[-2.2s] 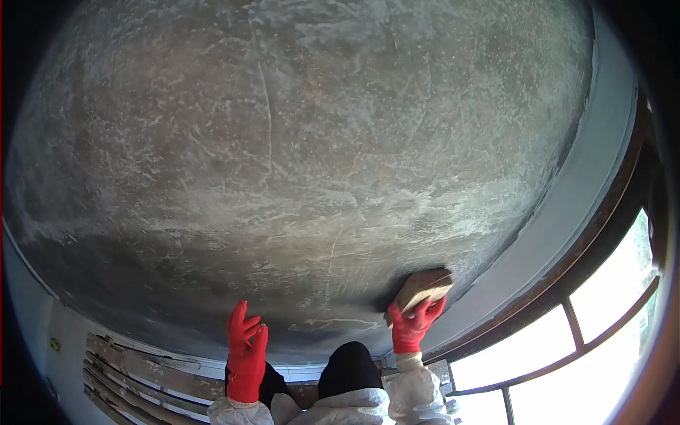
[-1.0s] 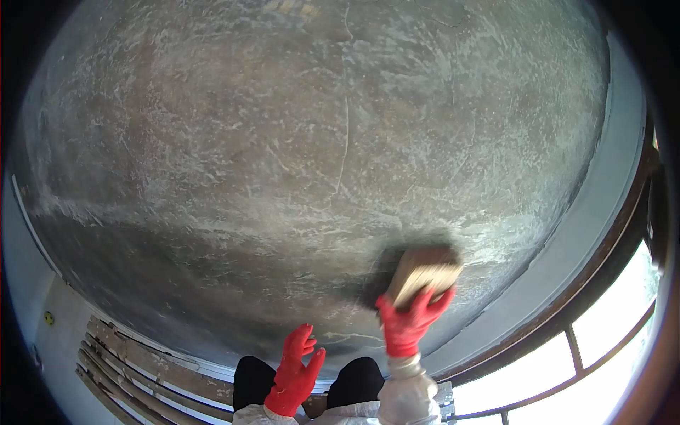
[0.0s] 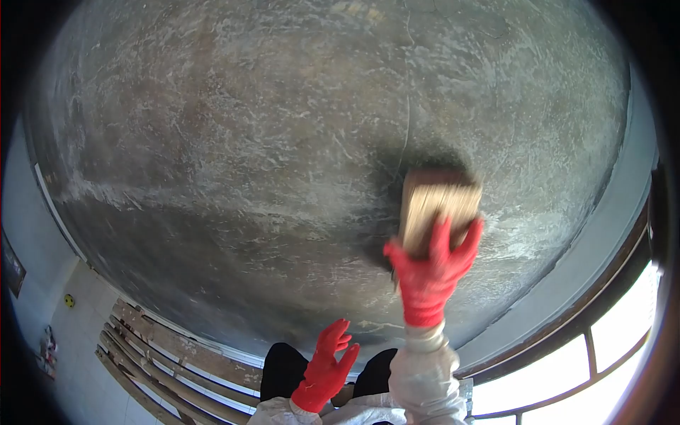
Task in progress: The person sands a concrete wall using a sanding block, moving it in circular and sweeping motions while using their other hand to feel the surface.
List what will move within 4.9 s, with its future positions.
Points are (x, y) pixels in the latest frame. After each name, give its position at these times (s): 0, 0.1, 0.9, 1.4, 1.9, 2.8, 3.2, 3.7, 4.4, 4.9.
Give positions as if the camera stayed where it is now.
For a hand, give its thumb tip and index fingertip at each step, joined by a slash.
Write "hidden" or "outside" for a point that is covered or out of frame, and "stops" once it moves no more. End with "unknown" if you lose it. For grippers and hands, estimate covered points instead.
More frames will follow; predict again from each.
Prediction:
wooden sanding block: (438, 218) (447, 185) (402, 244) (401, 189) (395, 259) (350, 213) (344, 244) (346, 286) (315, 233) (304, 266)
left hand: (358, 348)/(346, 321) (362, 344)/(350, 316) (414, 301)/(374, 256) (413, 230)/(349, 208) (409, 280)/(384, 262) (372, 241)/(337, 217) (371, 257)/(338, 244) (366, 296)/(339, 288) (350, 254)/(306, 236) (338, 276)/(293, 268)
right hand: (388, 244)/(441, 209) (394, 212)/(454, 170) (366, 275)/(405, 237) (507, 222)/(528, 193) (511, 182)/(519, 150) (493, 11)/outside (477, 10)/outside (481, 5)/outside (392, 102)/(382, 78) (371, 128)/(369, 97)

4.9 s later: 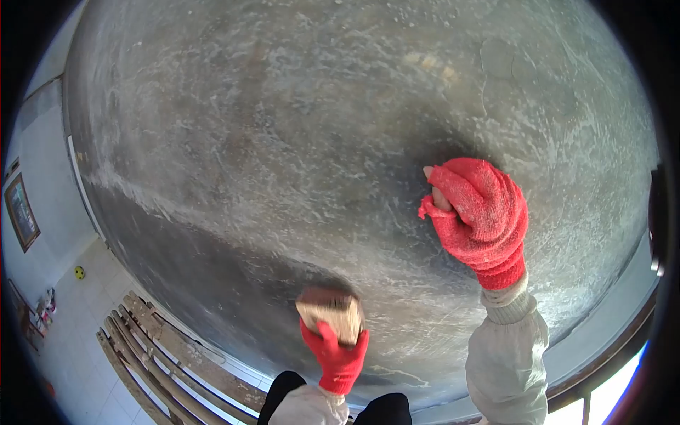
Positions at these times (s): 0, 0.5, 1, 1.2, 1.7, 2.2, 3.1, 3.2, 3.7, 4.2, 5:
wooden sanding block: (330, 314) (365, 349) (354, 314) (335, 343) (304, 294) (254, 228) (245, 291) (252, 307) (230, 260) (221, 222) (317, 277)
left hand: (362, 326)/(321, 319) (375, 359)/(363, 350) (372, 328)/(350, 320) (352, 349)/(330, 341) (333, 312)/(296, 297) (291, 258)/(240, 230) (274, 307)/(228, 289) (280, 323)/(237, 307) (264, 281)/(215, 260) (245, 239)/(198, 208) (335, 303)/(292, 263)
right hand: (427, 202)/(433, 172) (435, 191)/(435, 173) (428, 200)/(438, 172) (450, 188)/(439, 168) (445, 187)/(438, 165) (455, 179)/(438, 161) (453, 179)/(436, 156) (450, 176)/(434, 156) (457, 176)/(440, 154) (447, 182)/(437, 157) (314, 313)/(332, 290)

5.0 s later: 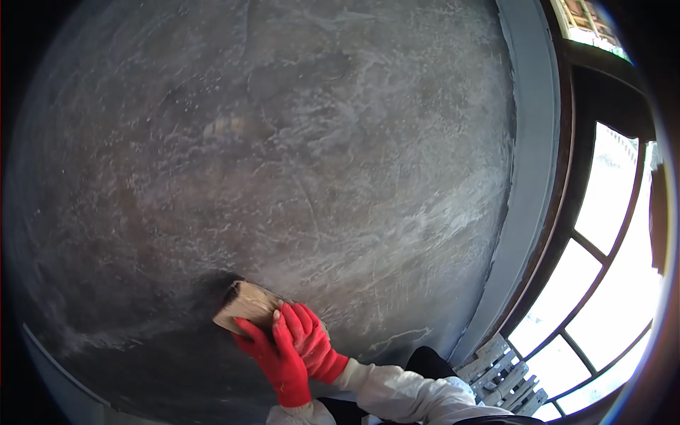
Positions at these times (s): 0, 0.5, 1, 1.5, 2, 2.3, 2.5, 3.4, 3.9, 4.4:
wooden sanding block: (255, 310) (447, 218) (368, 284) (395, 251) (487, 224) (403, 291) (486, 239) (445, 255) (489, 240) (420, 260)
left hand: (278, 320)/(234, 312) (318, 367)/(303, 349) (348, 366)/(340, 355) (319, 372)/(315, 362) (296, 380)/(295, 378) (345, 362)/(337, 357) (307, 378)/(303, 374) (329, 372)/(320, 363) (315, 375)/(321, 370) (315, 380)/(325, 378)
right hand: (275, 337)/(269, 312) (421, 247)/(470, 212) (353, 296)/(348, 284) (386, 275)/(397, 241) (473, 219)/(506, 210) (388, 308)/(393, 285) (476, 232)/(505, 226) (418, 280)/(456, 250) (486, 230)/(511, 229) (406, 279)/(434, 251)

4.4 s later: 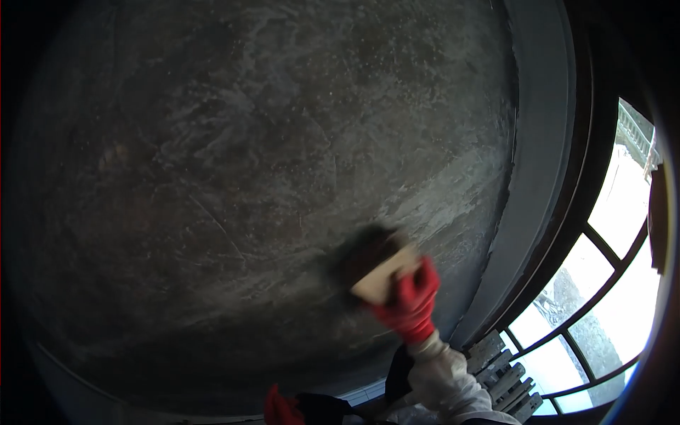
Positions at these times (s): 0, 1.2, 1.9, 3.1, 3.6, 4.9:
wooden sanding block: (387, 270) (333, 326) (327, 325) (437, 251) (475, 230) (458, 234)
left hand: (274, 395)/(287, 391) (299, 388)/(300, 378) (305, 403)/(307, 395) (169, 290)/(130, 276) (131, 249)/(103, 223) (85, 219)/(70, 204)
right hand: (372, 290)/(401, 263) (327, 346)/(325, 329) (328, 342)/(321, 324) (427, 242)/(472, 224) (476, 212)/(498, 204) (440, 239)/(486, 217)

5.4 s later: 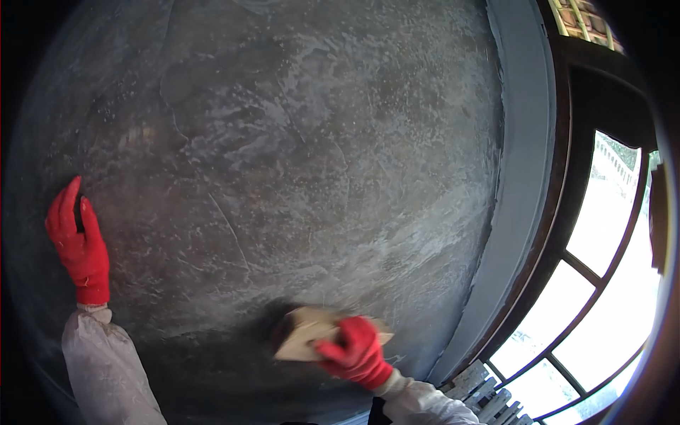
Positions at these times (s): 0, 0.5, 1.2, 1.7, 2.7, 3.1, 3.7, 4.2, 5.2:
wooden sanding block: (327, 335) (396, 275) (380, 290) (389, 289) (225, 376) (282, 322) (288, 315) (197, 341) (440, 270)
left hand: (78, 198)/(75, 176) (80, 199)/(76, 176) (87, 206)/(79, 181) (84, 207)/(75, 185) (88, 211)/(75, 188) (97, 210)/(83, 198) (86, 215)/(73, 201) (84, 216)/(70, 194) (84, 218)/(86, 176)
right hand: (318, 351)/(317, 338) (369, 299)/(410, 272) (368, 297)/(410, 277) (374, 280)/(423, 262) (194, 383)/(187, 376) (265, 321)/(290, 299) (265, 315)/(313, 291) (202, 362)/(193, 341) (429, 263)/(469, 253)

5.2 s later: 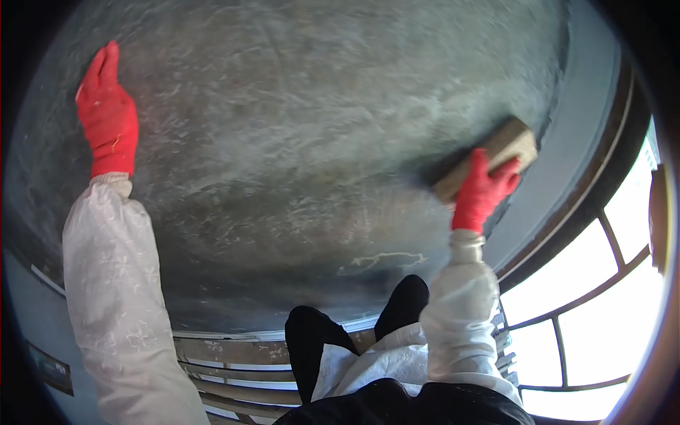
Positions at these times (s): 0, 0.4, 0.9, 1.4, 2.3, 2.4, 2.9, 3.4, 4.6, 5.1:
wooden sanding block: (487, 161) (408, 207) (395, 220) (490, 177) (377, 220) (448, 191) (393, 222) (487, 175) (468, 145) (391, 151)
left hand: (109, 79)/(115, 37) (142, 42)/(143, 1) (181, 24)/outside (177, 23)/outside (177, 27)/outside (174, 28)/outside (175, 29)/outside (174, 29)/outside (121, 93)/(94, 77) (111, 112)/(82, 102)
right hand: (477, 149)/(517, 156) (397, 225)/(401, 212) (380, 227)/(381, 212) (455, 182)/(500, 177) (365, 230)/(360, 218) (426, 207)/(456, 186) (381, 229)/(380, 220) (450, 186)/(496, 175) (462, 130)/(506, 124) (375, 165)/(407, 134)

